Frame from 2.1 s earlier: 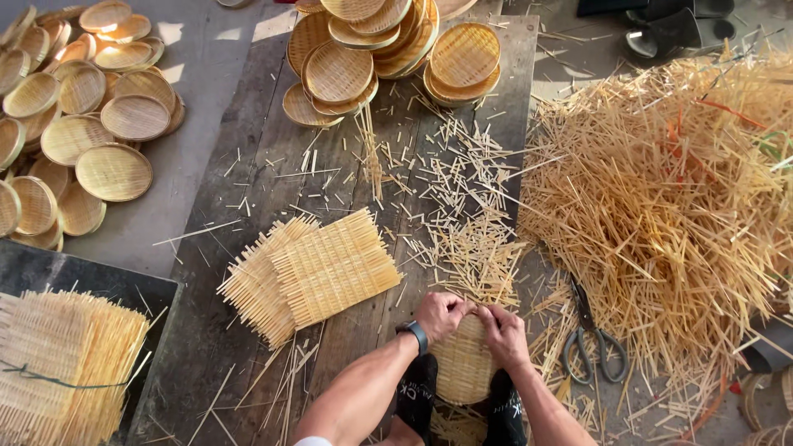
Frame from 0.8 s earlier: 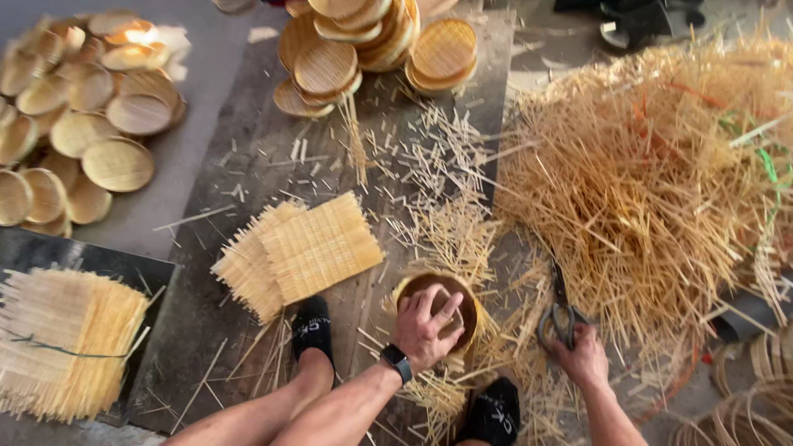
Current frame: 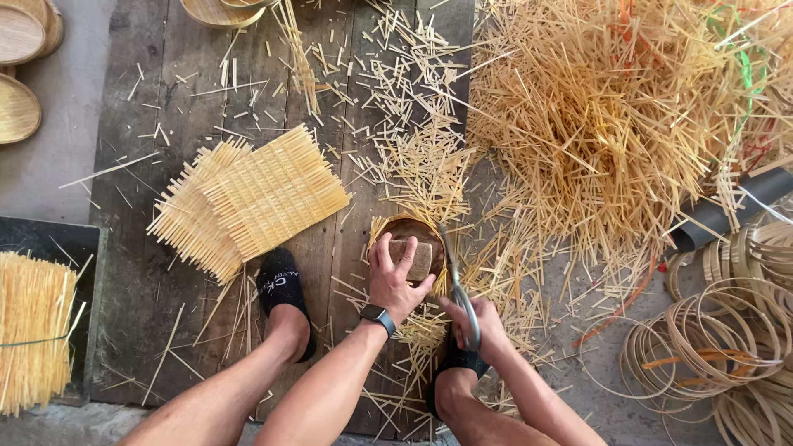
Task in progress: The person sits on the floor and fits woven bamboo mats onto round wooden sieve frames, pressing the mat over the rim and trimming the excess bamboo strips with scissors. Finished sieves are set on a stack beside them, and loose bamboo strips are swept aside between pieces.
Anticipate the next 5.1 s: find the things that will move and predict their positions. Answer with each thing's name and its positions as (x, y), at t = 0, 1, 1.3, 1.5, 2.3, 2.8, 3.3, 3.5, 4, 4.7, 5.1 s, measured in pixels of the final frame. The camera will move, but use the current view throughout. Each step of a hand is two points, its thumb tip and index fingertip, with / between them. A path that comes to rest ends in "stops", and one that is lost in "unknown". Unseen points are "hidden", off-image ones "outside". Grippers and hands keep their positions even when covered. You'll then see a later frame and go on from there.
round woven bamboo sieve: (408, 251) (419, 271) (419, 273) (423, 274) (420, 265) (422, 272) (419, 265) (416, 264) (415, 259) (418, 262) (418, 266)
round dark wooden mold with block handle: (409, 253) (421, 271) (420, 274) (425, 275) (421, 265) (423, 274) (420, 266) (417, 266) (416, 260) (419, 263) (420, 269)
large metal scissors: (456, 290) (495, 280) (488, 279) (491, 277) (490, 271) (477, 263) (476, 260) (489, 266) (484, 263) (495, 258) (484, 264)
left hand: (430, 278)/(415, 236) (419, 302)/(438, 266) (409, 303)/(435, 270) (442, 291)/(411, 245) (424, 292)/(437, 248) (409, 293)/(446, 269) (430, 290)/(425, 241) (422, 293)/(431, 246) (436, 285)/(413, 235) (422, 293)/(428, 244) (408, 296)/(436, 259)
right hand: (443, 303)/(457, 321) (500, 285)/(509, 275) (488, 282)/(500, 269) (490, 285)/(509, 270) (495, 283)/(512, 272) (485, 278)/(505, 257) (484, 275)/(503, 264) (496, 273)/(511, 264) (484, 279)/(509, 262) (502, 271)/(514, 272) (497, 275)/(508, 267)

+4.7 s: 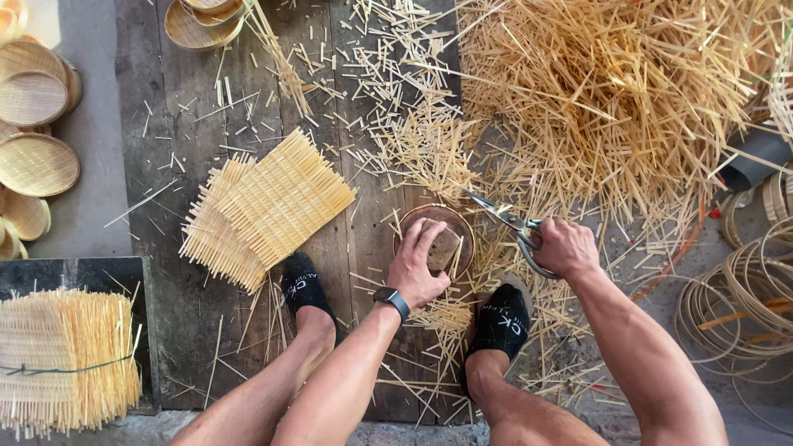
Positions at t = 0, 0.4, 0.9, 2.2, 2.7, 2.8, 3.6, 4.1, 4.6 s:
round woven bamboo sieve: (435, 243) (435, 247) (441, 255) (446, 251) (439, 236) (444, 242) outside hidden hidden
round dark wooden mold with block handle: (436, 244) (438, 250) (442, 258) (446, 248) (452, 257) (465, 263) (484, 254) (440, 243) (436, 247)
large metal scissors: (518, 227) (507, 235) (541, 216) stops
rectangular woven bamboo mat: (285, 197) (285, 197) (285, 197) (285, 197) (285, 197) (285, 197) (285, 197) (285, 197) (282, 174)
left hand: (443, 274)/(442, 223) (430, 279)/(453, 237) (429, 216)/(423, 215) (430, 278)/(436, 274) (424, 265)/(420, 249) (444, 253)/(433, 244) (379, 172)/(398, 181) (406, 225)/(402, 221) (309, 216)/(299, 196)
right hand: (530, 240)/(545, 238) (525, 244)/(537, 234) (487, 248)/(493, 233) (474, 269)/(469, 273) (478, 257)/(478, 239) (455, 262)/(469, 239) (512, 252)/(494, 247) (467, 246)/(462, 241) (479, 248)/(472, 250)

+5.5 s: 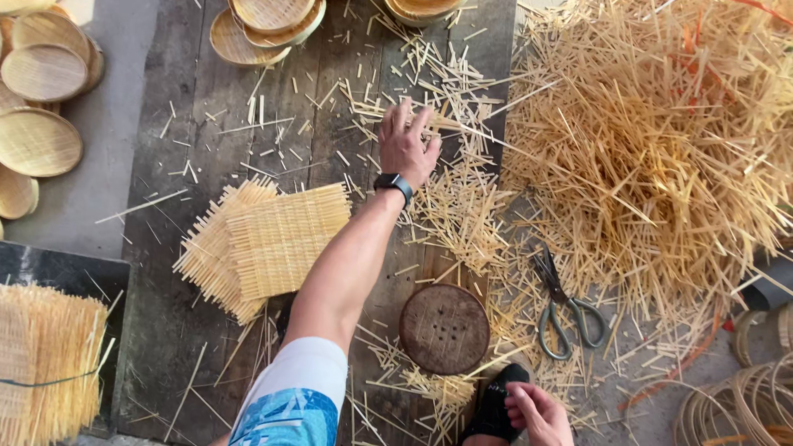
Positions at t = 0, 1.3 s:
small heap of short bamboo trimmings: (458, 208) (545, 231)
left hand: (435, 139)/(427, 105) (574, 230)/(571, 186)
right hand: (518, 390)/(508, 385) (499, 406)/(491, 404)

